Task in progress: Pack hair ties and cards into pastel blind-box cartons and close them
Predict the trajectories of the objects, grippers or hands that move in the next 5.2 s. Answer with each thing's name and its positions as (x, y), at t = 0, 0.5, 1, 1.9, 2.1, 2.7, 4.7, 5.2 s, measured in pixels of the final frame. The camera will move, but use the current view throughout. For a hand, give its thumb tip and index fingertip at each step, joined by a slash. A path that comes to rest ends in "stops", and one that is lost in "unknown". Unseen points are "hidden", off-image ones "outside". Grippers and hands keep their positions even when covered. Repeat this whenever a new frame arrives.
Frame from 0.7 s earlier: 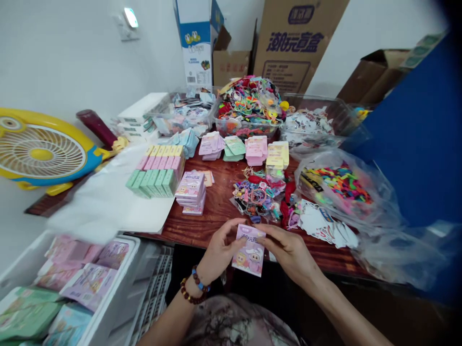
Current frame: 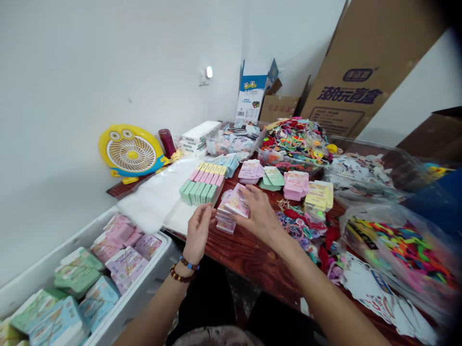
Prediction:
purple blind-box carton: (238, 201) (246, 209) (258, 232) (255, 239) (237, 228) (203, 209) stops
stack of purple cartons: (226, 217) (234, 214) (236, 230) (233, 236) (215, 224) (187, 206) stops
left hand: (212, 209)/(214, 207) (220, 201)/(231, 212) (225, 215)/(224, 223) (217, 239)/(218, 232) (200, 227)/(200, 221) (181, 203)/(178, 200) (220, 156)/(217, 159) (221, 149)/(220, 152)
right hand: (234, 219)/(236, 193) (244, 218)/(245, 202) (258, 241)/(255, 227) (254, 256)/(252, 245) (234, 241)/(231, 235) (205, 220)/(204, 221) (232, 165)/(231, 167) (233, 160)/(234, 164)

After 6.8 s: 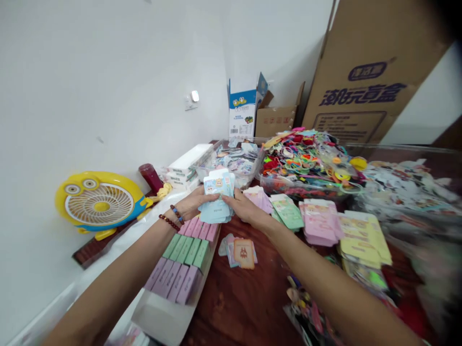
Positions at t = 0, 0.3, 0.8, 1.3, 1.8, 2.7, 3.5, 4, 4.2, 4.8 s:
stack of flat blue cartons: (217, 198) (243, 304) outside outside outside outside stops
blue blind-box carton: hidden hidden (267, 345) (266, 344) outside outside outside outside hidden outside
left hand: (222, 193)/(224, 185) (246, 284)/(242, 258) outside/(246, 305) unknown
right hand: (222, 193)/(222, 186) (273, 266)/(263, 258) (288, 345)/(279, 331) (283, 343)/(279, 313) (277, 338)/(283, 327) outside outside outside outside outside

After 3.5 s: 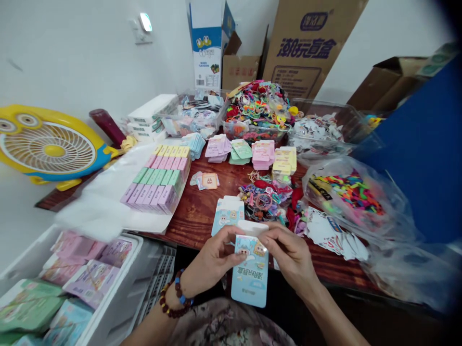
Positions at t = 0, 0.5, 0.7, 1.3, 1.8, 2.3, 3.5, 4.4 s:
blue blind-box carton: (250, 266) (249, 265) (249, 269) (249, 261) (252, 268) (198, 219) (229, 227) (283, 256)
left hand: (248, 255)/(245, 239) (248, 256)/(237, 236) (248, 258)/(238, 233) (246, 253)/(245, 227) (241, 247)/(241, 229) (214, 224)/(194, 203) (236, 240)/(223, 215) (273, 272)/(270, 240)
right hand: (262, 238)/(259, 241) (257, 238)/(251, 237) (259, 240)/(247, 235) (261, 246)/(246, 231) (257, 234)/(253, 234) (210, 188)/(210, 185) (266, 219)/(259, 212) (319, 241)/(322, 245)

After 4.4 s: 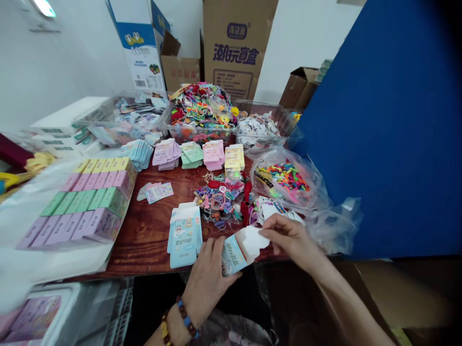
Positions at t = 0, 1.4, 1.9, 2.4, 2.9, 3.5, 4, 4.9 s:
blue blind-box carton: (239, 252) (234, 248) (238, 247) (236, 253) (233, 250) (233, 251) (231, 248) (232, 245)
red hair tie: hidden hidden (245, 210) (245, 214) (241, 241) (237, 242) stops

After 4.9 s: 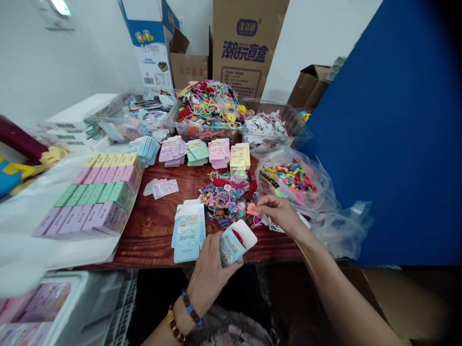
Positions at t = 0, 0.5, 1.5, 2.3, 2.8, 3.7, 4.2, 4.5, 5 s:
blue blind-box carton: (235, 243) (233, 238) (230, 264) (223, 264) (217, 263) (155, 224) (151, 222) stops
blue blind-box carton: (188, 233) (188, 233) (188, 233) (188, 233) (188, 233) (188, 236) (187, 252) (204, 256) (215, 251)
red hair tie: (239, 236) (235, 230) (226, 241) hidden hidden hidden hidden hidden hidden
left hand: (236, 260)/(227, 234) (238, 255)/(223, 228) (223, 261)/(221, 242) (218, 261)/(210, 241) (213, 258)/(213, 234) (147, 217)/(148, 205) (189, 236)/(203, 226) (205, 236)/(199, 222) (208, 244)/(206, 222)
right hand: (254, 208)/(257, 209) (249, 225)/(245, 228) (238, 250)/(235, 248) (229, 241)/(218, 238) (227, 248)/(212, 236) (188, 232)/(194, 214) (192, 228)/(202, 225) (207, 229)/(217, 233) (222, 233)/(226, 220)

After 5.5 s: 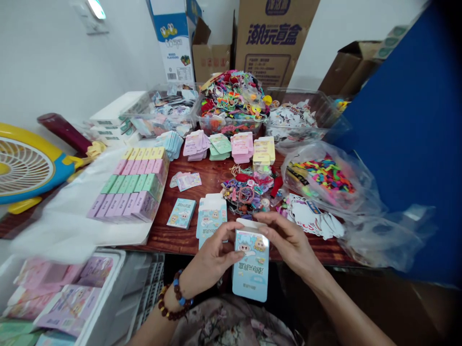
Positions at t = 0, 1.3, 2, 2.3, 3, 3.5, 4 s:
blue blind-box carton: (251, 262) (244, 256) (199, 217) (173, 219) (199, 214) (220, 223) (253, 240)
lilac picture card: (189, 181) (189, 181) (189, 181) (187, 181) (215, 185) hidden hidden
left hand: (246, 252)/(242, 230) (239, 246)/(237, 221) (206, 229)/(184, 197) (189, 219)/(170, 203) (203, 225)/(190, 208) (222, 234)/(214, 211) (250, 253)/(244, 225)
right hand: (260, 228)/(254, 222) (253, 237)/(240, 225) (207, 201)/(213, 205) (191, 185)/(193, 180) (222, 173)/(227, 175) (266, 197)/(258, 196) (303, 213)/(302, 215)

